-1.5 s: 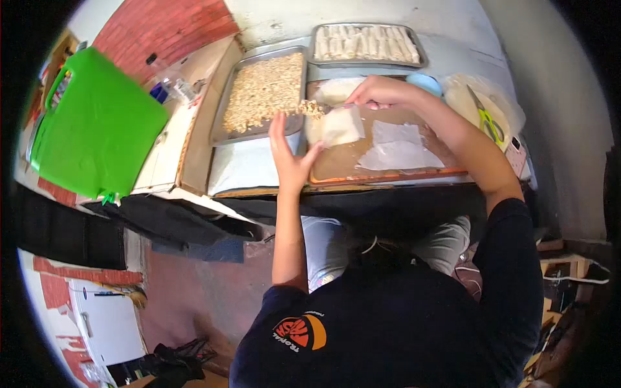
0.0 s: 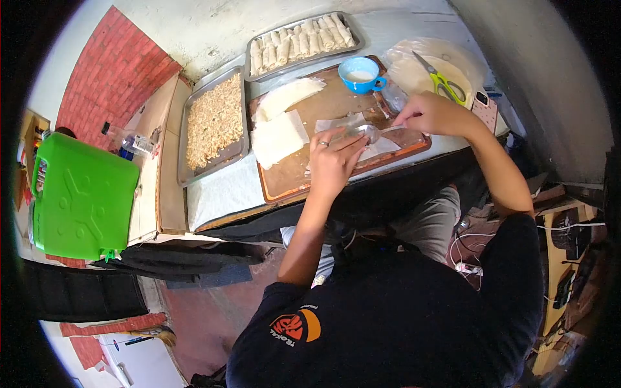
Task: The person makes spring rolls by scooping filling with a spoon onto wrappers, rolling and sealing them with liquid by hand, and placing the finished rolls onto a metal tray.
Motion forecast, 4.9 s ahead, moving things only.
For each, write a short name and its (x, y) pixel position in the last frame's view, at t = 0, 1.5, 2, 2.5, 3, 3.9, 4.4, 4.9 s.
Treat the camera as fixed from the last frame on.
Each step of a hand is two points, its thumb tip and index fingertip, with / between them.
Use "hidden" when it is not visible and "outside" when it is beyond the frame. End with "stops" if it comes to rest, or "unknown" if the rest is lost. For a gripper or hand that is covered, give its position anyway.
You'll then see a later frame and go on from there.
metal spoon: (378, 131) (241, 145) (231, 151) stops
left hand: (363, 150)/(364, 139) (329, 155)/(327, 148) (340, 154)/(332, 147) (355, 161)/(344, 140) (347, 157)/(342, 147) (343, 164)/(337, 151) (354, 178)/(342, 147) (347, 186)/(336, 157)
right hand: (408, 127)/(399, 125) (261, 135)/(253, 130) (360, 151)/(349, 128) (357, 154)/(347, 129) (360, 150)/(355, 142) (362, 144)/(357, 136) (371, 152)/(361, 140) (374, 155)/(368, 141)

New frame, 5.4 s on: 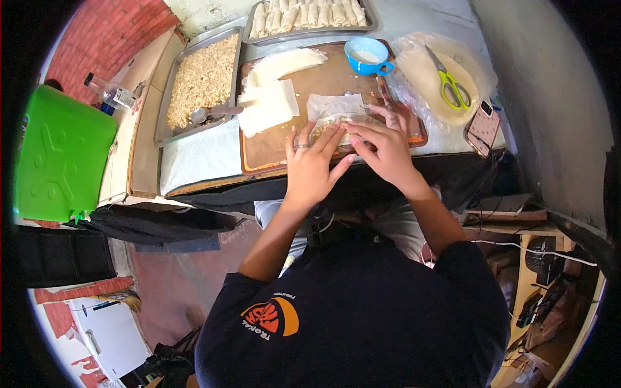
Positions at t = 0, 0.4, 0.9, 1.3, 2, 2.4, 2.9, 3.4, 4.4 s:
square wrapper / spring roll: (335, 105) (335, 105) (335, 105) (334, 107) (336, 112) (335, 111) (337, 125) (336, 122) (337, 127)
curved wrapper piece: (337, 134) (337, 134) (342, 135) (340, 134) (342, 138) (341, 132) (348, 148) (340, 150) (348, 148)
portion of filling: (338, 128) (341, 129) (341, 129) (339, 126) (340, 128) (343, 124) (347, 141) (340, 143) (350, 141)
left hand: (349, 159)/(343, 125) (295, 146)/(286, 140) (314, 137)/(305, 137) (334, 146)/(330, 135) (328, 153)/(321, 143) (331, 147)/(323, 137) (324, 156)/(325, 148) (328, 152)/(325, 147) (329, 156)/(336, 142)
right hand: (353, 140)/(347, 124) (391, 127)/(395, 122) (369, 123)/(376, 119) (353, 140)/(354, 130) (371, 143)/(369, 136) (368, 129)/(370, 123) (367, 153)/(366, 139) (349, 152)/(338, 121) (353, 149)/(351, 121)

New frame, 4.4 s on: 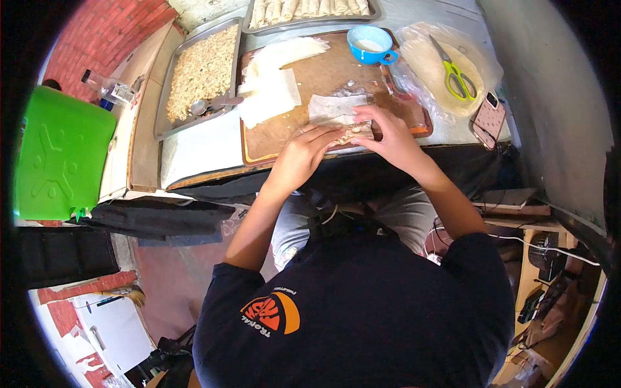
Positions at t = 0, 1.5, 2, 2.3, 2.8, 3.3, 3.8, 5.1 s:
left hand: (331, 146)/(339, 132) (325, 121)/(325, 115) (335, 134)/(328, 122) (336, 132)/(331, 119) (337, 132)/(331, 120) (336, 133)/(333, 120) (334, 131)/(329, 122) (326, 128)/(319, 125)
right hand: (356, 139)/(355, 110) (358, 122)/(359, 116) (360, 130)/(359, 118) (362, 130)/(363, 115) (363, 131)/(366, 109) (357, 131)/(353, 114) (359, 131)/(360, 124) (357, 43)/(368, 34)

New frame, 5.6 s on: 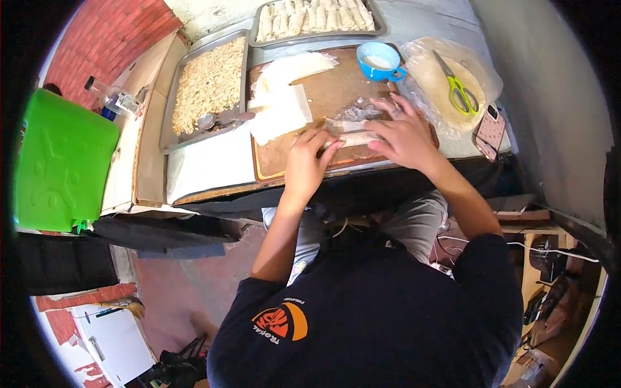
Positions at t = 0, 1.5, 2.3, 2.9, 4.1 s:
left hand: (339, 146)/(331, 140) (339, 146)/(331, 142) (339, 147)/(332, 143) (339, 146)/(331, 143) (339, 128)/(332, 125)
right hand: (370, 146)/(368, 123) (364, 69)/(370, 60) (351, 143)/(333, 126) (351, 141)/(330, 124) (371, 119)/(374, 121)

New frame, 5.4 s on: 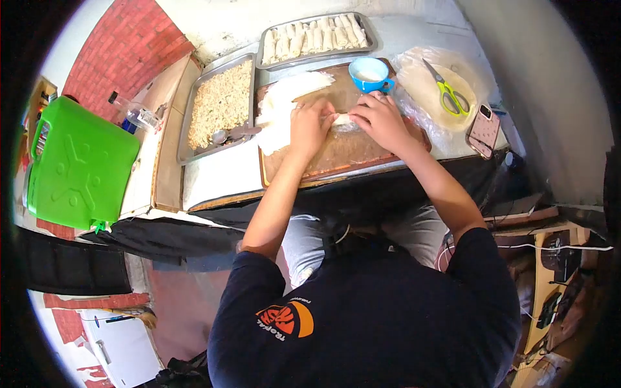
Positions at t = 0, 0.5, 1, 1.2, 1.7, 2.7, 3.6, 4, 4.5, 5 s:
square wrapper / spring roll: (342, 119) (334, 108) (336, 112) (330, 118) (333, 122) (348, 19) (342, 21) (339, 21) (351, 21) (351, 21)
left hand: (336, 116)/(331, 112) (337, 118)/(327, 98) (339, 117)/(331, 105) (304, 110)/(325, 102) (313, 116)/(328, 111) (227, 170)/(223, 165) (232, 165)/(227, 162) (231, 165)/(228, 162) (232, 164)/(228, 161) (235, 162)/(231, 159)
right hand: (353, 119)/(353, 115) (351, 112)/(351, 106) (354, 117)/(344, 109) (367, 115)/(347, 105) (347, 130)/(347, 109) (338, 17)/(344, 17) (328, 17)/(339, 22) (323, 14)/(340, 22) (313, 14)/(318, 16) (300, 114)/(301, 103)

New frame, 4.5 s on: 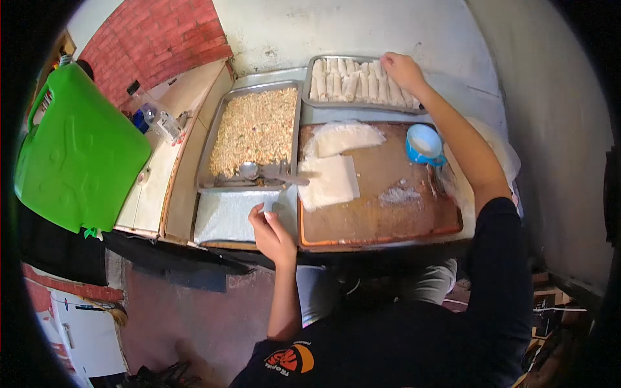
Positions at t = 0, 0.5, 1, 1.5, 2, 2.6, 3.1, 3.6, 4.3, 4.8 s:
square wrapper: (330, 180) (329, 181) (355, 192) (406, 210) (415, 214) (402, 210) (411, 216) (413, 224) stops
curved wrapper piece: hidden hidden hidden hidden hidden (343, 138) (343, 138) (337, 139) (402, 214) (397, 216)
left hand: (267, 212)/(261, 205) (272, 211)/(265, 205) (306, 208)/(288, 196) (389, 207)/(373, 177) (395, 204)/(388, 173) (380, 195)/(380, 168) (395, 217)/(390, 196) (313, 228)/(308, 218) (387, 218)/(384, 197) (374, 213)/(368, 197)
right hand: (381, 61)/(383, 64) (347, 170)/(349, 158) (362, 182)/(357, 161) (405, 201)/(401, 182) (412, 199)/(406, 179) (423, 182)/(415, 177) (362, 134)/(359, 127) (355, 129)/(354, 123) (427, 195)/(428, 195) (418, 216)/(422, 208)

